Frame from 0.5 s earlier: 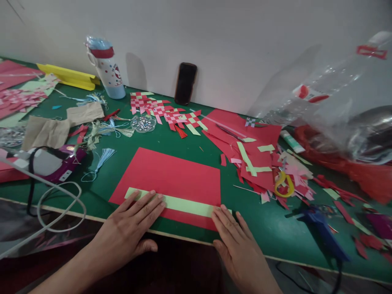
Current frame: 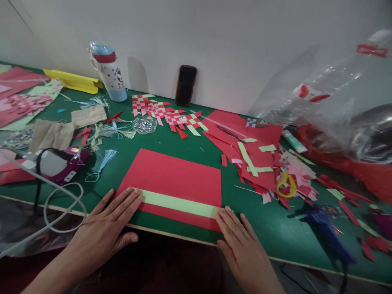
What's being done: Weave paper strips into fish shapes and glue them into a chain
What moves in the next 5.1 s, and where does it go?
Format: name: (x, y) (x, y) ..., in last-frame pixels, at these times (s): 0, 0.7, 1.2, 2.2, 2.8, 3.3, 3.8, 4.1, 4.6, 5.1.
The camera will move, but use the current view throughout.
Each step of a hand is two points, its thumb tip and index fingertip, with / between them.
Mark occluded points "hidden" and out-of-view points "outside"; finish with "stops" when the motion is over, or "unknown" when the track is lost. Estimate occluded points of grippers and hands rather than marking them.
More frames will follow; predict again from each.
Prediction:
folded light green paper strip: (179, 204) (183, 205) (185, 206) (197, 213) (185, 228) (182, 227) (180, 224) (181, 230) (200, 211) (191, 199)
left hand: (138, 232)/(144, 199) (160, 200)/(166, 190) (166, 202)/(165, 206) (177, 228)/(174, 242) (193, 221)/(185, 237) (187, 221)/(184, 238) (186, 219)/(180, 237) (184, 224)/(184, 242) (166, 224)/(161, 238) (158, 227)/(166, 213)
right hand: (219, 238)/(215, 214) (231, 218)/(228, 207) (239, 210)/(241, 199) (242, 193)/(242, 195) (222, 200)/(221, 197) (221, 196)/(220, 199) (204, 197)/(206, 201) (223, 193)/(220, 195) (261, 181)/(259, 182) (227, 160)/(226, 163)

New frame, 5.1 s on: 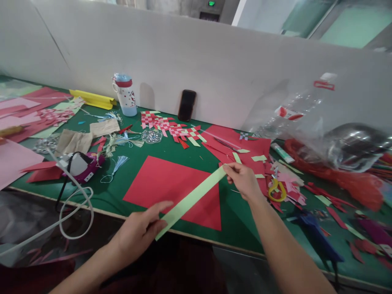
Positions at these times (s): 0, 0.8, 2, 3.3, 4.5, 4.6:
folded light green paper strip: (193, 198) (177, 180) (181, 171) (182, 173) (186, 172) (187, 173)
left hand: (165, 220)/(172, 210) (174, 219)/(181, 214) (178, 238)/(183, 210) (179, 211)/(179, 206) (175, 223)/(183, 215) (173, 224)/(183, 216)
right hand: (222, 165)/(223, 169) (185, 180)/(178, 175) (181, 220)/(175, 199) (177, 140)/(176, 133) (186, 204)/(176, 191) (184, 220)/(175, 199)

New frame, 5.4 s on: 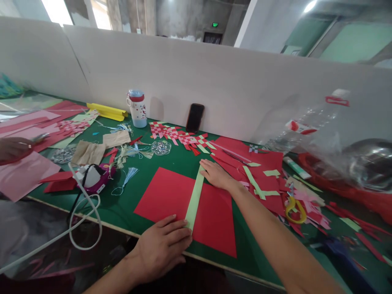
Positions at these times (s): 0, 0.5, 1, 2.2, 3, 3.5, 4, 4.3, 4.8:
folded light green paper strip: (195, 196) (193, 202) (194, 206) (202, 204) (226, 181) (212, 189) (198, 193) (197, 194) (196, 195)
red paper sheet: (187, 204) (187, 204) (187, 204) (187, 204) (196, 200) (198, 192) stops
left hand: (186, 258)/(193, 240) (176, 250)/(183, 250) (178, 228)/(181, 219) (170, 213)/(166, 227) (182, 234)/(187, 210) (189, 207)/(192, 195) (190, 199)/(190, 203) (206, 243)/(204, 255) outside
right hand: (201, 171)/(198, 163) (216, 178)/(203, 173) (211, 193)/(201, 185) (247, 195)/(244, 197) (274, 207)/(273, 208) (249, 208)/(247, 208) (239, 207)/(236, 209) stops

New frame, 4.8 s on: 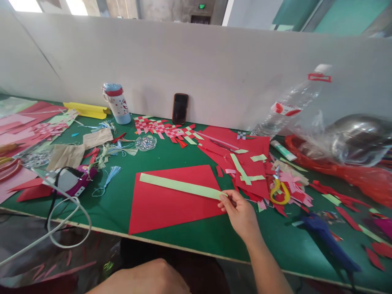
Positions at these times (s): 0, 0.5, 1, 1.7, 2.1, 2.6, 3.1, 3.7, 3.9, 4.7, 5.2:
folded light green paper strip: (183, 187) (190, 177) (194, 174) (182, 172) stops
red paper sheet: (176, 196) (170, 184) stops
left hand: (195, 293)/(202, 280) (176, 219)/(179, 202) (189, 210)/(191, 194) (173, 201)/(179, 189) (175, 202)/(180, 190) (175, 201)/(180, 190) (174, 200)/(183, 192) stops
right hand: (221, 194)/(220, 197) (229, 193)/(228, 195) (232, 192)/(231, 192) (194, 199)/(187, 197) (191, 199)/(187, 201) (198, 194)/(192, 190) (192, 198)/(188, 199) (192, 197)/(191, 202) (195, 198)/(187, 194) (195, 201)/(188, 200) (191, 198)/(187, 198)

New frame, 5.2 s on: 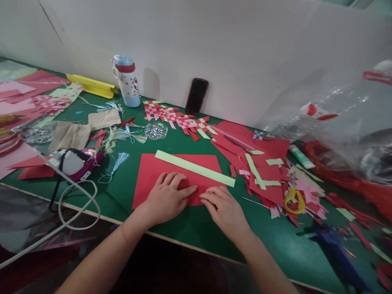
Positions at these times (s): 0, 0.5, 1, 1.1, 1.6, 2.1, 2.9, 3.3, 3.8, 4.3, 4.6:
left hand: (187, 197)/(197, 187) (187, 197)/(197, 187) (187, 197)/(197, 187) (187, 197)/(198, 187) (187, 197)/(198, 188) (187, 196)/(198, 188) (187, 197)/(197, 188) (188, 196)/(197, 188) (187, 198)/(195, 187) (187, 222)/(194, 203) (185, 224)/(191, 203)
right hand: (204, 197)/(199, 196) (205, 197)/(200, 200) (204, 197)/(201, 199) (204, 198)/(201, 200) (203, 200)/(200, 202) (203, 200)/(199, 202) (201, 199)/(198, 200) (203, 202)/(199, 204) unknown

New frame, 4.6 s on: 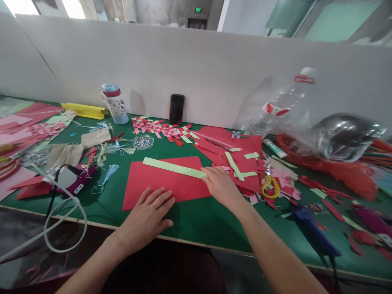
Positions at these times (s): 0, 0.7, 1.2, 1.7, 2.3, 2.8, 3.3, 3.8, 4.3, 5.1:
folded light green paper strip: (179, 169) (190, 164) (189, 170) (180, 187) (201, 191) (194, 202) (176, 190) (174, 188) (171, 185) (171, 178)
red paper sheet: (167, 180) (162, 167) stops
slim craft knife: (217, 144) (217, 144) (217, 144) (217, 144) (217, 144) (217, 144) (217, 144) (217, 142) (230, 148) (218, 223)
left hand: (171, 219)/(176, 200) (171, 194)/(173, 181) (189, 171)/(189, 171) (160, 157)/(158, 158) (154, 176)/(151, 171) (153, 244)/(174, 243) (163, 239)/(177, 222) (164, 231)/(175, 217) (189, 230)/(191, 214) (188, 229)/(191, 205)
right hand: (206, 178)/(200, 171) (210, 184)/(208, 188) (196, 205)/(195, 215) (204, 221)/(206, 237) (246, 204)/(244, 209) (225, 159)/(224, 166) (218, 148)/(220, 145) (219, 144)/(221, 142) (228, 156)/(228, 156) (224, 231)/(219, 222)

